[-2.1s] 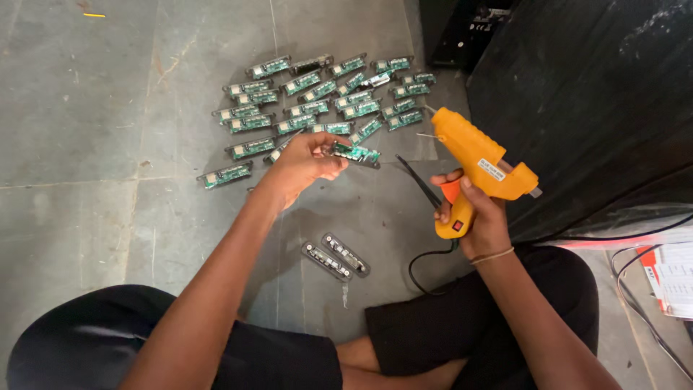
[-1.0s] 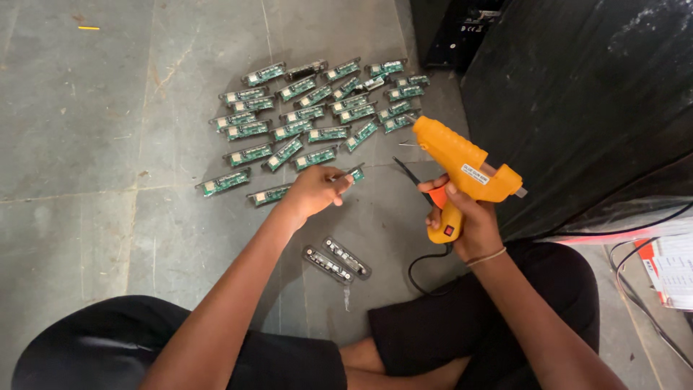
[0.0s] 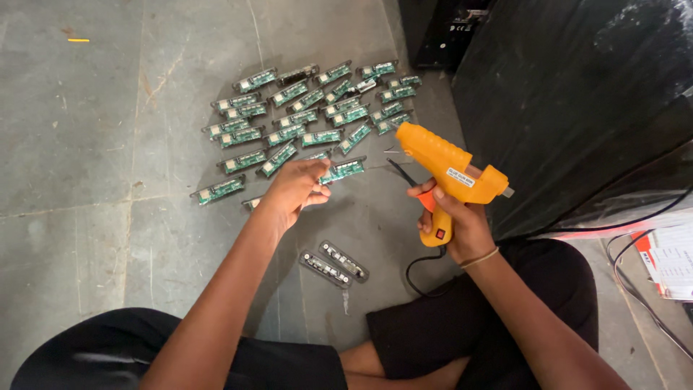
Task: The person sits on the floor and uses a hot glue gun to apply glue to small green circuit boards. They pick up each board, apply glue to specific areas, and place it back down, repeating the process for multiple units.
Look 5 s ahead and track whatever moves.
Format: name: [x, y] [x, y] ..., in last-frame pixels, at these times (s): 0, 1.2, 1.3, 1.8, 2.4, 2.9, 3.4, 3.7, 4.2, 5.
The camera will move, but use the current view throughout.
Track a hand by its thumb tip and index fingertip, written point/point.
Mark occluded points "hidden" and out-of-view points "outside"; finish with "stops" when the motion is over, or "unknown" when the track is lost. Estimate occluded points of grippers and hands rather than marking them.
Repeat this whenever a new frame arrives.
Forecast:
yellow hot glue gun: [449, 168] [427, 194] [419, 199] stops
green circuit board in clear case: [341, 171] [333, 149] [331, 150] [347, 159] [351, 161] stops
left hand: [327, 165]/[333, 168] [324, 150]/[324, 161] [325, 147]/[321, 160] [337, 157]/[332, 169] [340, 158]/[342, 169] stops
right hand: [436, 192]/[429, 186] [416, 222]/[410, 193] [410, 231]/[404, 211] [404, 226]/[404, 209] [402, 226]/[403, 215] [400, 228]/[405, 222] [403, 227]/[407, 218] stops

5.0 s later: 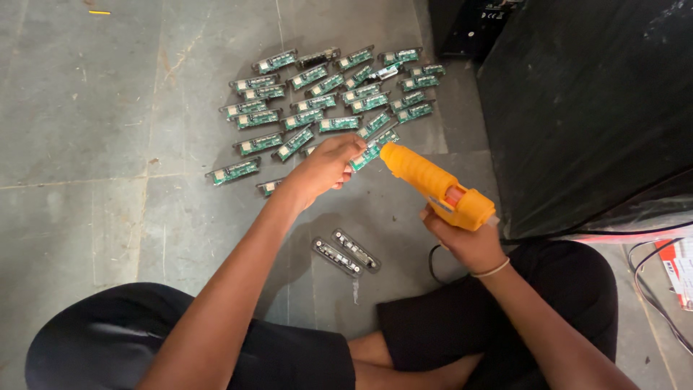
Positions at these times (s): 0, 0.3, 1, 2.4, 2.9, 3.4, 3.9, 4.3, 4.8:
yellow hot glue gun: [437, 190] [441, 187] [442, 188] [448, 185] [448, 185] [451, 183] [457, 182] stops
right hand: [421, 215]/[429, 208] [425, 213]/[433, 206] [428, 216]/[434, 203] [432, 210]/[443, 202] [432, 213]/[443, 201] [435, 210]/[444, 201] [440, 211]/[449, 198] [441, 212]/[446, 201] [441, 216]/[446, 206]

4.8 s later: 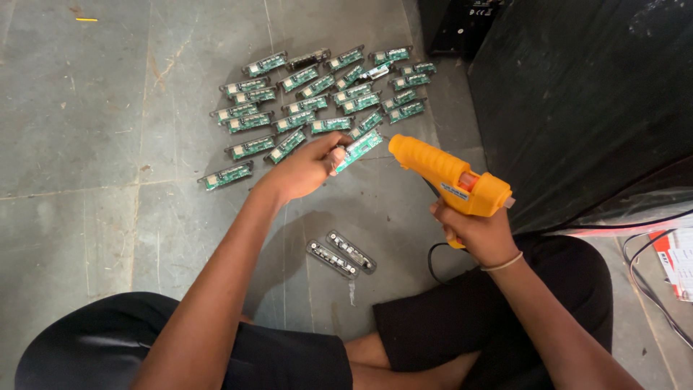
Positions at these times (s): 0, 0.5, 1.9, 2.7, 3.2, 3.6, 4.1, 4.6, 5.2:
yellow hot glue gun: [450, 181] [451, 180] [429, 189] [433, 188] [432, 190] [433, 189] [429, 190] [437, 186] [437, 189]
green circuit board in clear case: [356, 152] [357, 151] [342, 119] stops
left hand: [346, 150]/[353, 152] [346, 149]/[357, 152] [346, 132]/[349, 133] [345, 129]/[351, 137] [345, 130]/[350, 137] [343, 129]/[349, 137] [346, 131]/[351, 136] [345, 132]/[351, 137] [344, 139]/[349, 135]
right hand: [435, 212]/[440, 202] [438, 212]/[440, 199] [416, 218]/[422, 211] [417, 217]/[427, 211] [418, 217]/[428, 209] [418, 217]/[428, 205] [416, 217]/[421, 206] [421, 216]/[428, 208] [426, 219]/[427, 207]

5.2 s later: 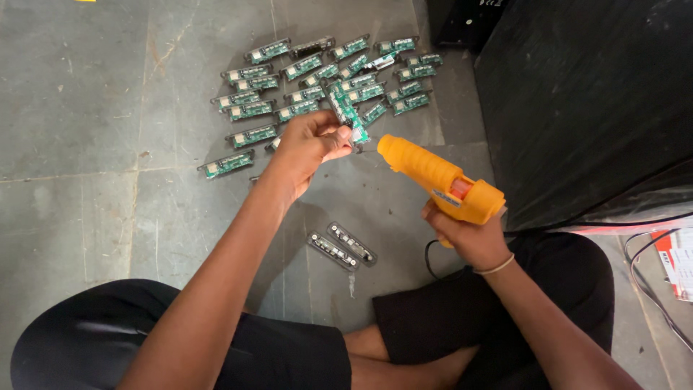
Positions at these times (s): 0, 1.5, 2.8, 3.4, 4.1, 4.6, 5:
yellow hot glue gun: [442, 184] [502, 144] [493, 147] [501, 147] [492, 148] stops
green circuit board in clear case: [348, 114] [369, 149] [375, 151] stops
green circuit board in clear case: [352, 244] [352, 244] [368, 230] [395, 162] [406, 176] [417, 201] [425, 207]
left hand: [348, 132]/[353, 127] [363, 154]/[361, 145] [347, 225]/[352, 223] [371, 184]/[379, 157] [382, 162]/[393, 183] [405, 176]/[416, 162] [410, 203]/[424, 191]
right hand: [430, 215]/[431, 202] [479, 170]/[465, 161] [473, 177]/[458, 169] [480, 176]/[463, 166] [453, 184]/[460, 165] [448, 181]/[460, 162] [450, 175]/[461, 160]

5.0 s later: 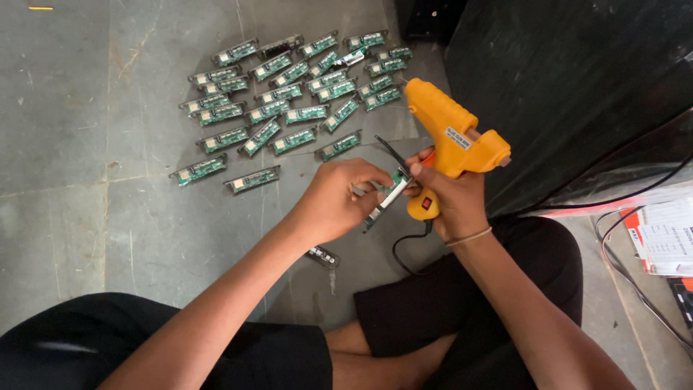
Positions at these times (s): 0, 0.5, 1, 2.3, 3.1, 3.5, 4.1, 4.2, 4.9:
yellow hot glue gun: [453, 133] [449, 134] [447, 134] [451, 136] [468, 132] [470, 131] [468, 131] [466, 132] [459, 132]
small scrap of peel-off film: hidden hidden hidden [17, 81] [99, 103] stops
left hand: [378, 197]/[391, 184] [373, 191]/[381, 183] [377, 195]/[378, 189] [241, 117]/[247, 112] [370, 198]/[378, 194] [374, 197]/[378, 199] [369, 177]/[385, 199] [373, 181]/[384, 193] [372, 183]/[399, 213]
right hand: [416, 167]/[427, 152] [412, 170]/[423, 153] [411, 171]/[421, 154] [415, 171]/[424, 151] [425, 164]/[439, 146] [429, 163]/[441, 146] [430, 168]/[440, 147] [428, 168]/[436, 148] [421, 178]/[428, 150]

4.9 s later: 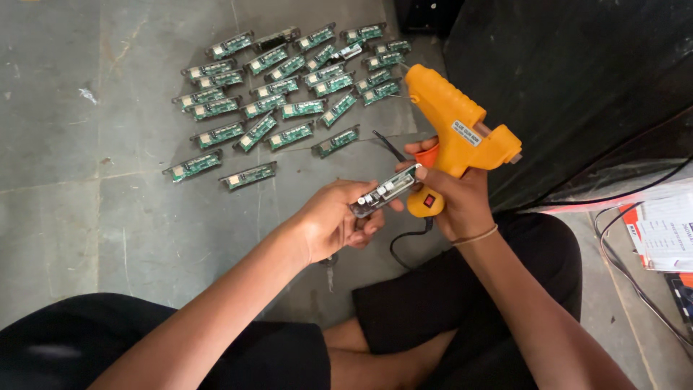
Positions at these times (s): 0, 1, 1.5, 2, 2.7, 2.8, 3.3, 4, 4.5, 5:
yellow hot glue gun: [458, 126] [453, 127] [454, 127] [456, 127] [459, 125] [459, 126] [480, 137] [399, 173] stops
green circuit board in clear case: [387, 190] [389, 192] [388, 194] [391, 193] [395, 191] [397, 191] [342, 125] [327, 117] stops
left hand: [370, 178]/[398, 208] [374, 187]/[389, 217] [374, 187]/[390, 217] [374, 186]/[390, 218] [378, 184]/[396, 215] [379, 184]/[397, 214] [330, 127]/[333, 144] [299, 108]/[304, 144] [306, 109]/[308, 140] [307, 110]/[309, 143]
right hand: [420, 173]/[427, 144] [416, 171]/[424, 144] [416, 174]/[422, 144] [422, 176]/[425, 144] [428, 173]/[428, 147] [427, 174]/[428, 147] [442, 175]/[444, 149] [391, 214]/[384, 187] stops

